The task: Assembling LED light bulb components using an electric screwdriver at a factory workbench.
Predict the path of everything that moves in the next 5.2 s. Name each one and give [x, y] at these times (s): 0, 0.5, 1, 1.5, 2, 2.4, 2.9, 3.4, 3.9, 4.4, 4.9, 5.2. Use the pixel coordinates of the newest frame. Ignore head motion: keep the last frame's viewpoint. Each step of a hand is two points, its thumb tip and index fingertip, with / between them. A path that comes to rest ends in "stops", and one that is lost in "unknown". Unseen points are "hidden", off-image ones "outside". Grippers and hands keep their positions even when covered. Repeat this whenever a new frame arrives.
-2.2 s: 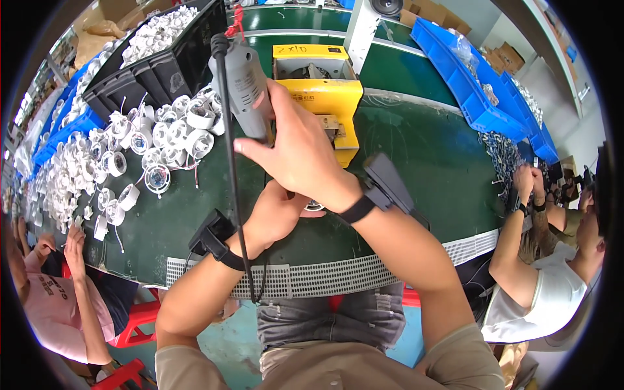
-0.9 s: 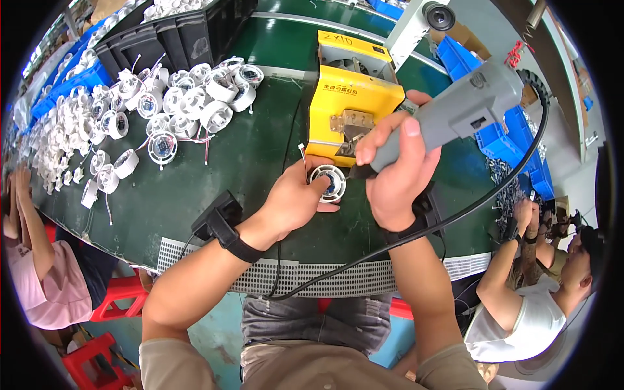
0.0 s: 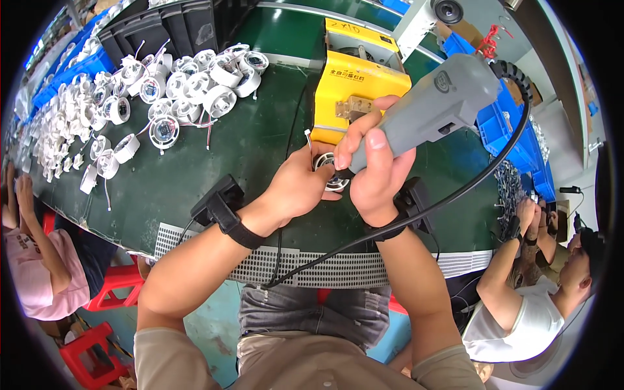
grey electric screwdriver: [429, 109] [467, 129] [438, 105] [390, 88] [320, 53] stops
white round housing with wired board: [331, 172] [322, 171] [324, 170] [292, 143] hidden hidden hidden hidden hidden hidden hidden hidden
white round housing with wired board: hidden hidden [509, 162] [509, 162] [486, 154] [483, 154] [460, 211] [408, 211] [377, 196] [388, 198] [367, 198] [372, 203]
left hand: [334, 164]/[338, 158] [325, 176]/[332, 160] [328, 177]/[338, 163] [295, 142]/[301, 133] [235, 121]/[230, 86] [260, 144]/[262, 140] [339, 189]/[355, 147] [343, 180]/[359, 175] [330, 155]/[343, 170] [330, 156]/[349, 173] [324, 145]/[343, 172] [341, 161]/[349, 182]
right hand: [372, 130]/[375, 100] [395, 130]/[412, 106] [377, 119]/[400, 103] [367, 127]/[381, 94] [470, 146]/[490, 154] [465, 145]/[474, 148] [347, 209]/[388, 173] [334, 228]/[358, 168] [365, 190]/[362, 181] [362, 195]/[361, 191] [345, 213]/[342, 206] [344, 199]/[345, 200]

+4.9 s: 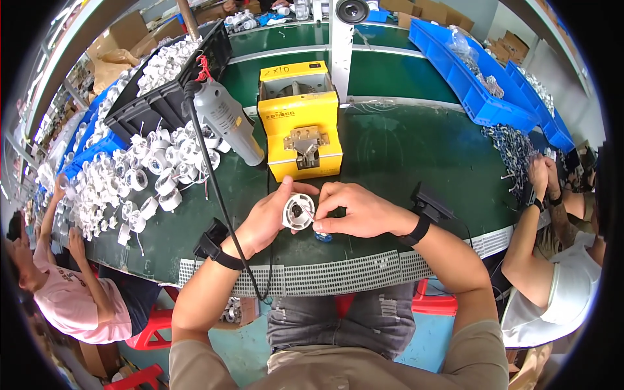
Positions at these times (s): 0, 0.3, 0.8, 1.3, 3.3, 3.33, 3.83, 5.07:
grey electric screwdriver: [227, 121] [227, 121] [227, 121] [227, 121] [227, 121] [227, 121] [338, 68] [329, 110]
white round housing with wired board: [298, 212] [306, 214] [279, 194] [274, 192] [296, 205] [297, 206] [286, 197] [280, 197]
left hand: [287, 176]/[316, 193] [302, 185]/[324, 200] [269, 169]/[295, 170] [274, 176]/[291, 161] [310, 201]/[320, 187] [309, 201]/[320, 189] [310, 195]/[317, 183] [306, 190]/[309, 185]
right hand: [320, 228]/[319, 223] [319, 217]/[323, 217] [322, 212]/[322, 191] [321, 202]/[321, 195] [280, 162]/[282, 130] [266, 158]/[271, 120] [319, 82]/[332, 56] [318, 126]/[324, 103]

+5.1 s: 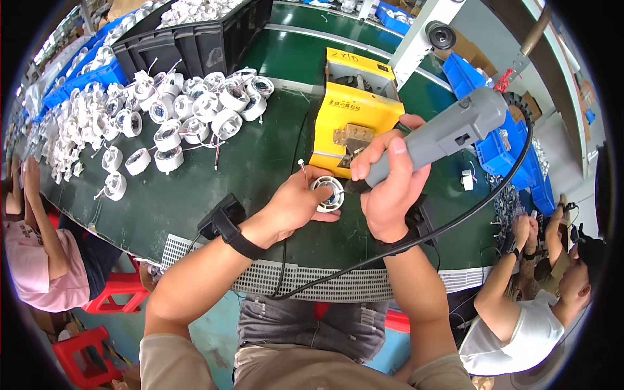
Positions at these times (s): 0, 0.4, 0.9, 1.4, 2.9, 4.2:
grey electric screwdriver: [441, 135] [420, 139] [422, 141] [444, 138] [443, 110] [308, 88]
left hand: [332, 187]/[333, 182] [334, 185]/[334, 183] [335, 186]/[335, 184] [333, 185]/[334, 184] [332, 184]/[333, 182] [203, 123]/[179, 92]
right hand: [398, 136]/[401, 113] [369, 150]/[379, 124] [365, 153]/[377, 125] [401, 142]/[411, 108] [417, 105]/[405, 94] [440, 144]/[452, 138]

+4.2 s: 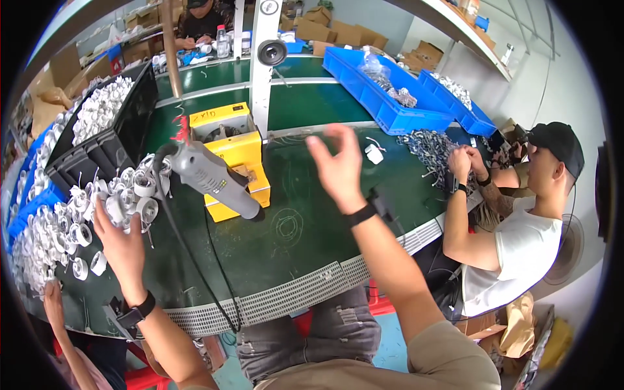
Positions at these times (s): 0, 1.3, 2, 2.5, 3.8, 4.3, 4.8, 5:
grey electric screwdriver: [213, 178] [213, 178] [213, 178] [213, 178] [213, 178] [213, 178] [184, 157] [236, 112]
white round housing with wired board: [373, 154] [238, 231] [245, 239] [247, 240] [256, 233] [261, 228] [252, 239] [252, 233]
left hand: [131, 215]/[105, 198] [221, 213]/[241, 209] [225, 211]/[254, 221] [226, 211]/[249, 223] [245, 228]/[253, 206] [265, 243]/[247, 200] [245, 224]/[249, 212] [246, 225]/[252, 214]
right hand: [319, 143]/[330, 131] [252, 240]/[249, 236] [257, 250]/[259, 251] [263, 255]/[268, 256] [260, 238]/[260, 226] [262, 229]/[263, 209] [190, 200]/[198, 150] [200, 165]/[215, 129]

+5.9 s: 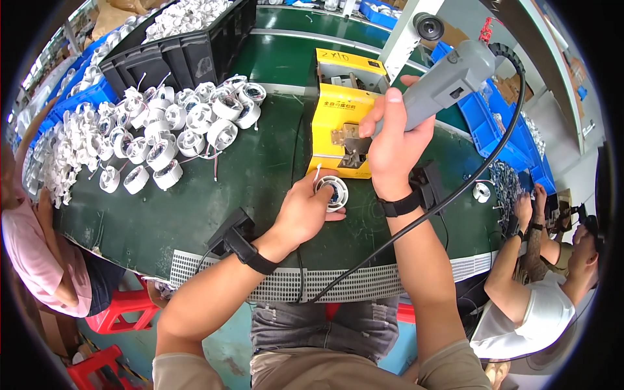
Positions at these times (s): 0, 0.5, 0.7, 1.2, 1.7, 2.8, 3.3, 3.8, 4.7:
grey electric screwdriver: [437, 90] [423, 126] [422, 127] [410, 129] [305, 100] stops
white round housing with wired board: [482, 192] [482, 192] [482, 192] [482, 192] [487, 193] [340, 246] [316, 220] [325, 210] [317, 191]
left hand: [332, 187]/[338, 178] [329, 185]/[338, 179] [331, 185]/[339, 178] [330, 187]/[335, 178] [194, 142]/[192, 112] [332, 264]/[331, 242] [312, 198]/[316, 196] [309, 172]/[337, 190] [283, 165]/[304, 165]
right hand: [396, 90]/[402, 81] [374, 136]/[381, 115] [375, 137]/[380, 116] [354, 150]/[368, 125] [463, 167]/[488, 164] [350, 221]/[347, 187] [339, 207]/[335, 203] [351, 200]/[349, 201] [340, 208]/[345, 191]

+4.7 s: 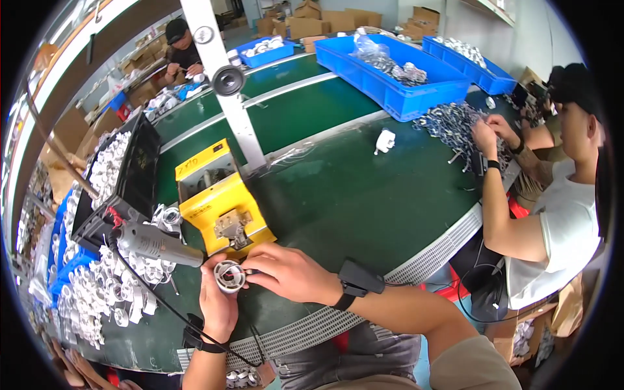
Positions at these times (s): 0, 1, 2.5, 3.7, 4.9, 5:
grey electric screwdriver: [156, 244] [156, 244] [198, 174] [191, 244] [147, 256] [147, 256]
white round housing with wired board: [229, 276] [246, 277] [260, 270] [253, 271] hidden hidden
white round housing with wired board: [385, 141] [385, 141] [385, 141] [385, 141] [273, 229] [260, 248]
left hand: [201, 268]/[221, 256] [236, 276]/[238, 243] [263, 267]/[265, 249] [256, 265]/[264, 254] [247, 299]/[248, 253] [240, 292]/[247, 249]
right hand: [254, 279]/[248, 267] [256, 274]/[252, 253] [215, 174]/[222, 150] [224, 248]/[225, 210] [267, 249]/[283, 231] [261, 261]/[277, 242]

